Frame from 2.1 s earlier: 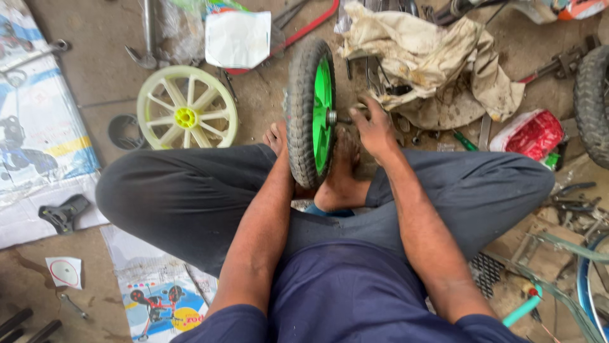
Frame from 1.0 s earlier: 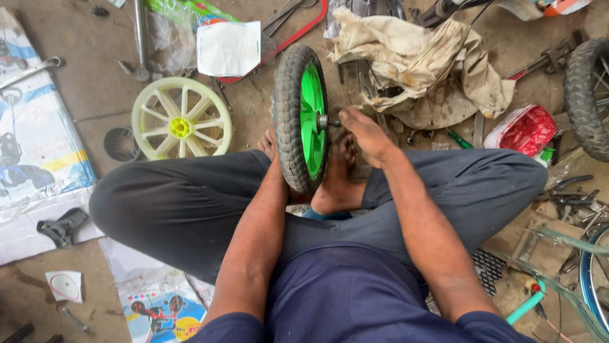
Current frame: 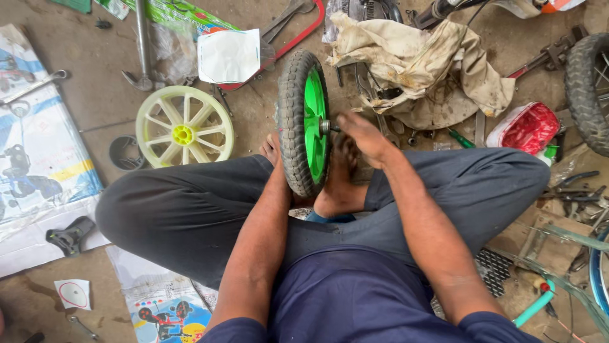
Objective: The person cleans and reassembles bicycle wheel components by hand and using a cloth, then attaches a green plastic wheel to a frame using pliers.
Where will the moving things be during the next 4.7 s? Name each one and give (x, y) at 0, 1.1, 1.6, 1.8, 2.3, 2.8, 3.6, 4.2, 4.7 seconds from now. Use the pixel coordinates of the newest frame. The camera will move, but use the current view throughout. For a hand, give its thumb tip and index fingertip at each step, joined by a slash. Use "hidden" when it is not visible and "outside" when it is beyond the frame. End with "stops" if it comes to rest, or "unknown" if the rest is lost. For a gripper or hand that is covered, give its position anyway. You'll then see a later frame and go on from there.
green plastic wheel with black tire: (304, 124) (301, 127) (302, 127) (303, 127) (304, 131) (304, 123) (359, 120) stops
right hand: (340, 117)/(343, 104) (336, 122)/(338, 110) (335, 126)/(331, 119) (338, 125)/(331, 121) (335, 121)/(331, 116) (336, 126)/(329, 122) (380, 119)/(374, 115) (380, 117)/(369, 112) (376, 119)/(367, 113)

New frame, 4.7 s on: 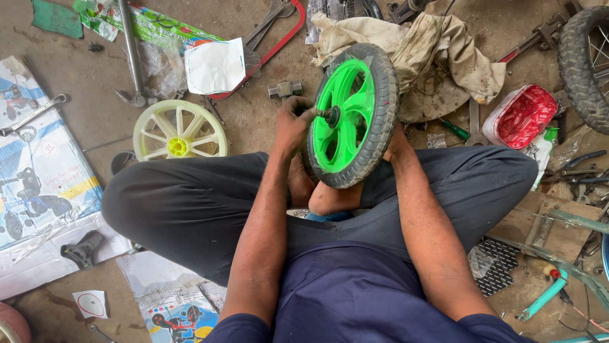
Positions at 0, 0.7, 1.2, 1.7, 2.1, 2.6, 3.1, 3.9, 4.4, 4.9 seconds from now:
green plastic wheel with black tire: (352, 115) (351, 116) (346, 116) (341, 118) (336, 107) (315, 99) (344, 106) (337, 110) (336, 110) (326, 120)
left hand: (314, 108)/(312, 109) (311, 108)/(305, 115) (306, 112)/(306, 114) (297, 110)/(294, 119) (294, 103)/(295, 110) (296, 99)/(294, 97) (306, 106)/(308, 108) (300, 109)/(298, 117) (299, 113)/(303, 109) (299, 112)/(301, 120)
right hand: (372, 113)/(363, 108) (372, 112)/(363, 110) (364, 117)/(358, 114) (358, 123)/(356, 117) (354, 122)/(354, 115) (347, 123)/(346, 109) (363, 111)/(359, 110) (358, 114)/(354, 109) (356, 119)/(352, 112) (347, 120)/(352, 133)

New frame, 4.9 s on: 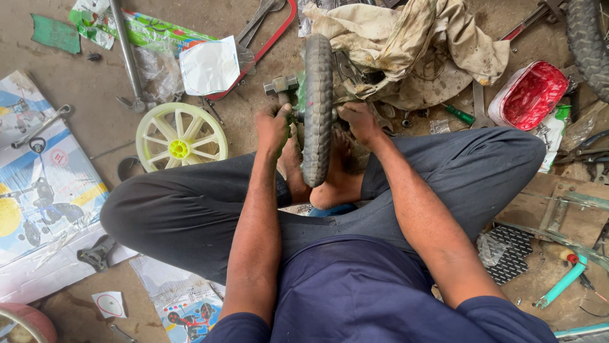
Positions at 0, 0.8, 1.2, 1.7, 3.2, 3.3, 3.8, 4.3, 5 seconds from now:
green plastic wheel with black tire: (317, 111) (309, 117) (310, 119) (303, 122) (302, 123) (303, 116) (305, 110) (338, 113) (221, 26)
left hand: (288, 105)/(291, 113) (289, 114)/(293, 117) (289, 116)/(291, 120) (284, 121)/(288, 116) (271, 132)/(267, 135) (273, 132)/(270, 133) (278, 125)/(273, 126) (287, 115)/(285, 103) (166, 97)/(159, 99)
right hand: (339, 109)/(346, 122) (336, 117)/(335, 117) (333, 118)/(335, 128) (329, 118)/(330, 127) (331, 118)/(333, 122) (334, 118)/(333, 127) (332, 115)/(331, 114) (378, 90)/(370, 83) (280, 55)/(281, 9)

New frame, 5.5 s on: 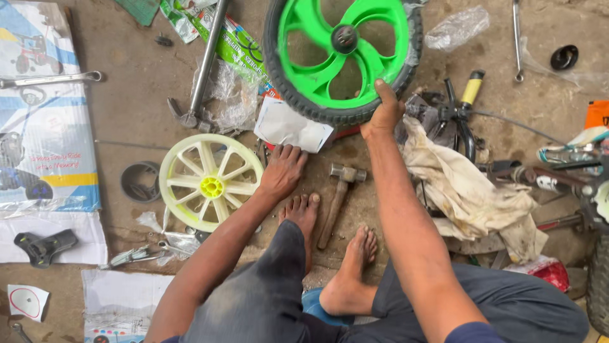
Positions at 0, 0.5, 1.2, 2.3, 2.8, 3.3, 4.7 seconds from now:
green plastic wheel with black tire: (343, 44) (345, 49) (403, 14) (388, 22) (356, 192) (342, 201) (331, 188)
white paper sheet: (293, 127) (295, 146) (297, 204) (163, 340) outside stops
red hacksaw: (344, 132) (350, 154) (349, 184) hidden (125, 315) stops
left hand: (297, 168)/(303, 151) (303, 179)/(312, 166) (318, 228)/(312, 216) outside/(168, 341) outside (302, 183)/(296, 184) (310, 188)/(310, 186)
right hand: (379, 82)/(379, 78) (380, 97)/(384, 88) (371, 83)/(370, 67) (371, 82)/(387, 48) (352, 239)/(370, 220) (339, 267)/(360, 241) (361, 192)/(363, 184)

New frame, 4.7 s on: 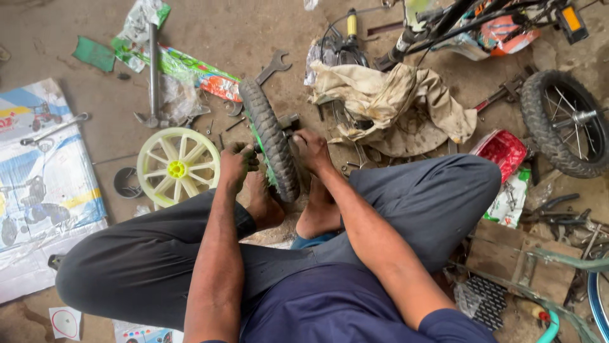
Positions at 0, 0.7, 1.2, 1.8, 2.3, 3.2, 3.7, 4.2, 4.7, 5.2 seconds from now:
green plastic wheel with black tire: (270, 142) (272, 147) (271, 149) (283, 151) (285, 153) (272, 149) (263, 148) (280, 149) (282, 150) (281, 143)
left hand: (251, 145)/(253, 147) (254, 151)/(257, 151) (252, 151)/(256, 156) (278, 180)/(262, 147) (264, 149)/(260, 149) (252, 146)/(251, 145) (246, 126)/(251, 126) (257, 149)/(255, 150) (256, 142)/(254, 148) (258, 147)/(249, 147)
right hand: (296, 137)/(297, 131) (296, 138)/(296, 141) (295, 135)/(293, 144) (296, 155)/(295, 149) (303, 140)/(303, 144) (297, 139)/(290, 136) (301, 137)/(297, 139) (301, 141)/(300, 142) (304, 143)/(301, 141) (306, 142)/(303, 143)

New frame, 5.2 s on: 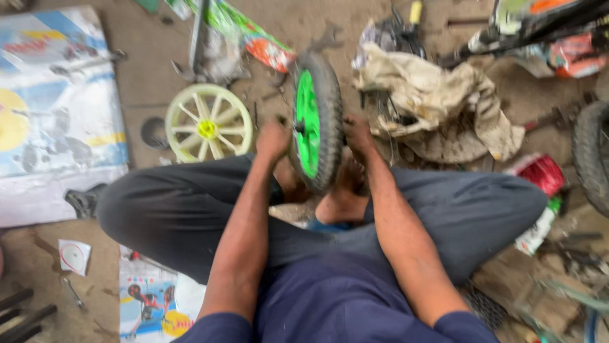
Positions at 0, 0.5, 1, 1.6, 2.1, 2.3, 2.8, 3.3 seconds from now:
green plastic wheel with black tire: (316, 124) (313, 126) (318, 126) (278, 107) (243, 104) (253, 100) stops
black and orange bicycle frame: (547, 27) (547, 27) (547, 27) (547, 27) (602, 14) outside outside outside
left hand: (290, 124)/(280, 123) (286, 116)/(281, 128) (295, 129)/(296, 128) (273, 101)/(269, 101) (245, 99)/(238, 104) (260, 81)/(252, 86) (396, 24)/(391, 18) (540, 95)/(595, 11)
right hand: (339, 127)/(336, 127) (336, 129)/(333, 128) (338, 125)/(335, 125) (512, 72)/(515, 65) outside outside (538, 103)/(557, 72) (425, 226)/(429, 223)

